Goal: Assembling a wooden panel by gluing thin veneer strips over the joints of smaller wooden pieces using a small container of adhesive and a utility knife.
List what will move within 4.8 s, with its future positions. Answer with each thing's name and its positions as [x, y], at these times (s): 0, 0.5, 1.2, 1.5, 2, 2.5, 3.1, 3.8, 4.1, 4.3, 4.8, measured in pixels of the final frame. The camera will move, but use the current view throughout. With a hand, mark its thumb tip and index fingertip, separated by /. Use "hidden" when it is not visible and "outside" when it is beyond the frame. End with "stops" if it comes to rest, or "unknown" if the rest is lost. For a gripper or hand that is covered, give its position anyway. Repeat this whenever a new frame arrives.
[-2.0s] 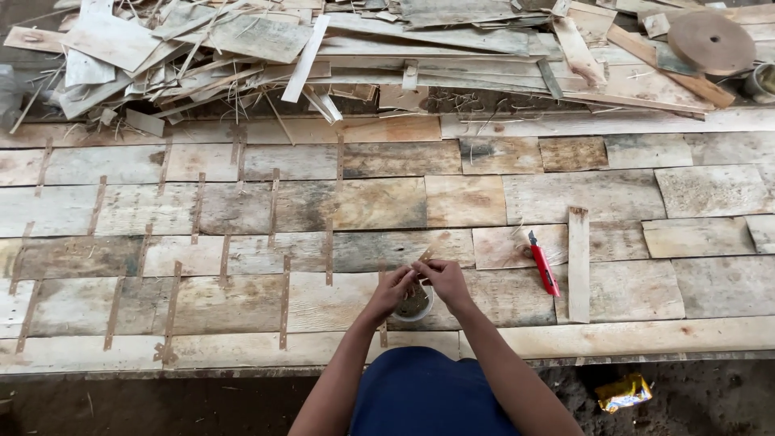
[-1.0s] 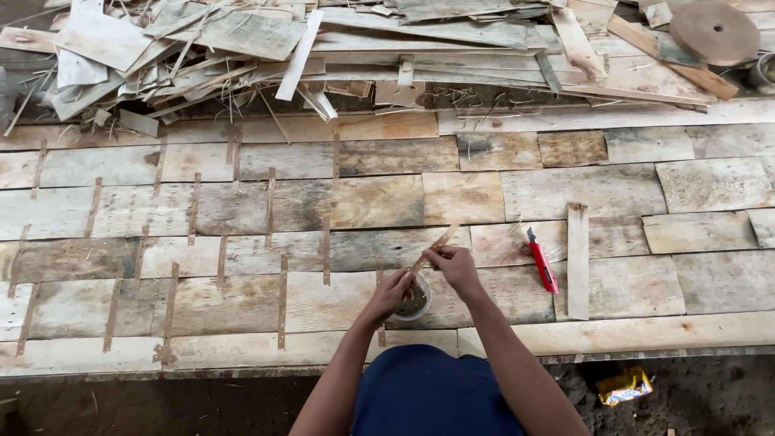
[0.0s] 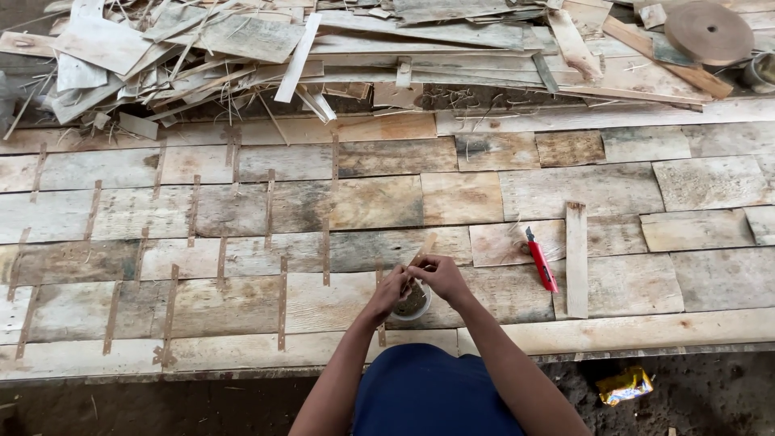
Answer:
brown perforated tape strip: [423, 253] [419, 260] [418, 262] [434, 250] [429, 235] [340, 259] [367, 294] [390, 297] stops
small roll of brown tape: [401, 287] [398, 285] [396, 282] [384, 282] [326, 288] stops
left hand: [408, 269]/[410, 278] [406, 276]/[410, 273] [403, 275]/[404, 272] [386, 274]/[388, 271] [339, 294]/[335, 281] [361, 292]/[361, 295] [402, 319]/[408, 301] [414, 322]/[408, 293] stops
right hand: [407, 269]/[409, 269] [406, 272]/[407, 273] [401, 270]/[402, 266] [422, 256]/[424, 252] [410, 263]/[416, 260] [377, 256]/[380, 254] [412, 301]/[411, 303] stops

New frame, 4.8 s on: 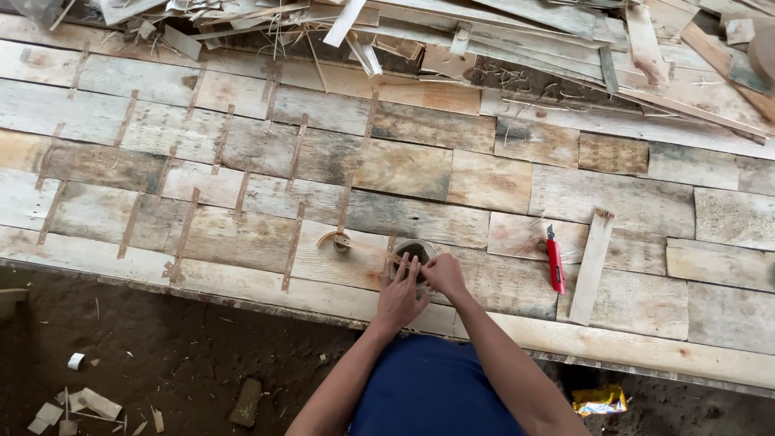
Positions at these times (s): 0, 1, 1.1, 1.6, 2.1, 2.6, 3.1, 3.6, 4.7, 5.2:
brown perforated tape strip: [402, 262] [418, 268] [423, 268] [439, 260] [488, 220] [467, 246] [476, 210] [476, 197] [461, 199] [463, 198]
left hand: [425, 293]/[419, 258] [424, 291]/[418, 258] [424, 292]/[418, 259] [423, 291]/[417, 258] [420, 281]/[415, 256] [470, 227]/[476, 219] [471, 215]/[474, 207] [472, 203]/[468, 188] [457, 210]/[466, 193] [450, 208]/[449, 205]
right hand: [425, 267]/[422, 274] [443, 266]/[443, 267] [445, 265]/[446, 266] [463, 251]/[463, 251] [495, 225]/[491, 223] [483, 234]/[484, 231] [490, 215]/[490, 212] [480, 203]/[489, 186] [480, 189]/[491, 160] [482, 187]/[495, 159]

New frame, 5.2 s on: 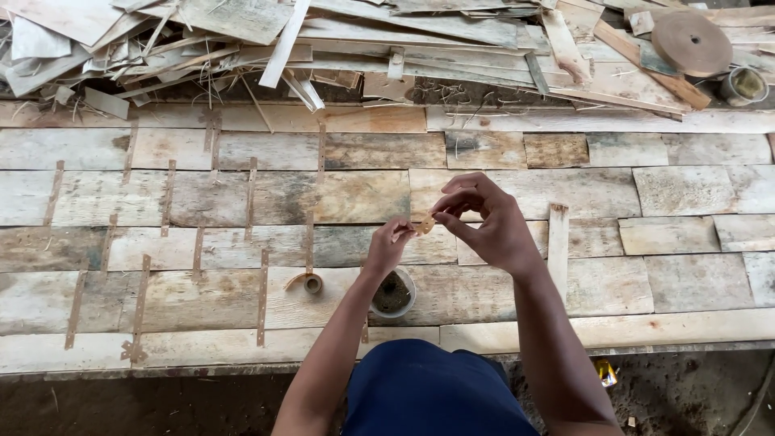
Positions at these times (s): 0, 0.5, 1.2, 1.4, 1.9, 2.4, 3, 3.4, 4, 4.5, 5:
brown perforated tape strip: [423, 224] [431, 204] [428, 193] [424, 191] [416, 194] [414, 189] [414, 191] [415, 192] [413, 191] [413, 194] [414, 198]
left hand: [413, 231]/[412, 229] [409, 250]/[406, 248] [420, 240]/[400, 212] [420, 237]/[401, 211] [417, 234]/[401, 207] stops
right hand: [436, 219]/[443, 190] [452, 164]/[461, 149] [438, 146]/[440, 135] [429, 146]/[430, 135] [410, 156]/[411, 147] [410, 151]/[414, 145] [409, 150]/[413, 143] [410, 150]/[415, 142] [408, 147]/[417, 151] [409, 153]/[419, 151] [407, 155]/[419, 167]

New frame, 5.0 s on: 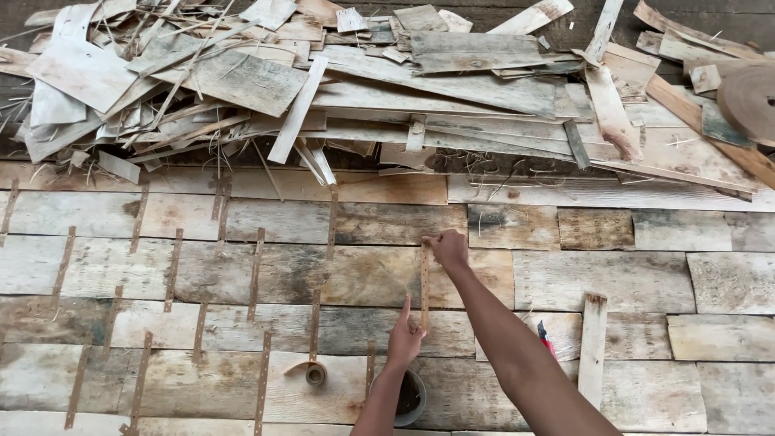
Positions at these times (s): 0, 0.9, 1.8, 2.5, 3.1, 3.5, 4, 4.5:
right hand: [420, 237]/[433, 251] [422, 238]/[437, 255] [421, 264]/[437, 278] [423, 286]/[439, 298] [422, 306]/[437, 315] [424, 315]/[440, 327] [424, 331]/[438, 342] [437, 323]/[433, 320]

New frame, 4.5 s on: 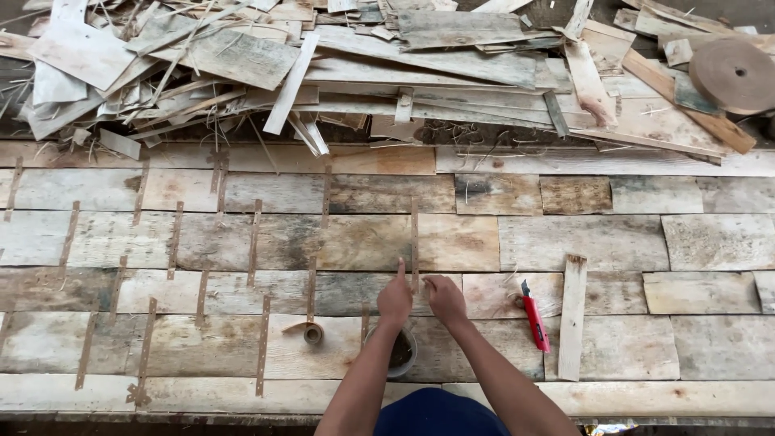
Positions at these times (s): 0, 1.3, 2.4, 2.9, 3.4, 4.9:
red utility knife: [534, 319] [534, 319] [534, 319] [534, 319] [542, 298] [621, 339]
left hand: [406, 288]/[400, 261] [413, 282]/[412, 247] [415, 286]/[413, 255] [413, 284]/[396, 253] [396, 293]/[388, 308] [390, 331]/[404, 328]
right hand: [427, 280]/[424, 278] [416, 244]/[411, 222] [415, 266]/[411, 241] [456, 289]/[455, 291] [538, 305]/[546, 297] [515, 284]/[519, 281]

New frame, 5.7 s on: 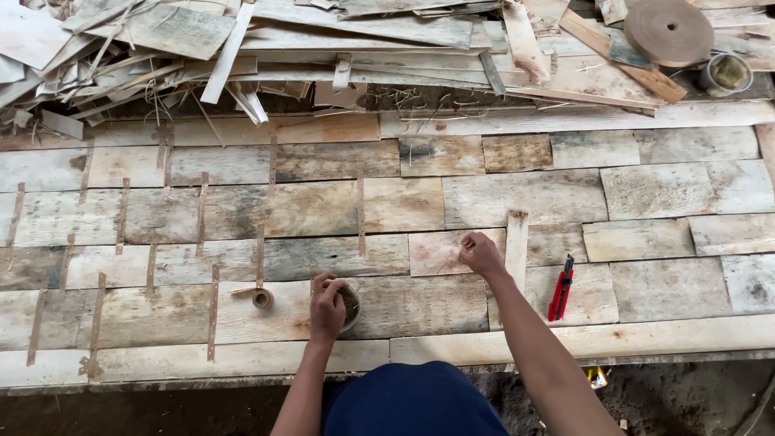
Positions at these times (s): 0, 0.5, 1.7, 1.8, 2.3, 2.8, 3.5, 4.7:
narrow pale wooden slat: [516, 264] [516, 264] [516, 264] [516, 264] [516, 264] [516, 264] [554, 260] [535, 277]
left hand: [332, 289]/[345, 287] [332, 290]/[344, 287] [415, 277]/[410, 249] [416, 275]/[409, 250] [416, 277]/[409, 254] [414, 277]/[410, 255] [419, 280]/[417, 267] [280, 300]/[254, 293]
right hand: [459, 249]/[462, 244] [456, 247]/[460, 245] [520, 256]/[527, 251] [507, 263]/[512, 259] [506, 265]/[512, 263] [505, 266]/[510, 265] [510, 263]/[514, 262] [353, 310]/[355, 298]

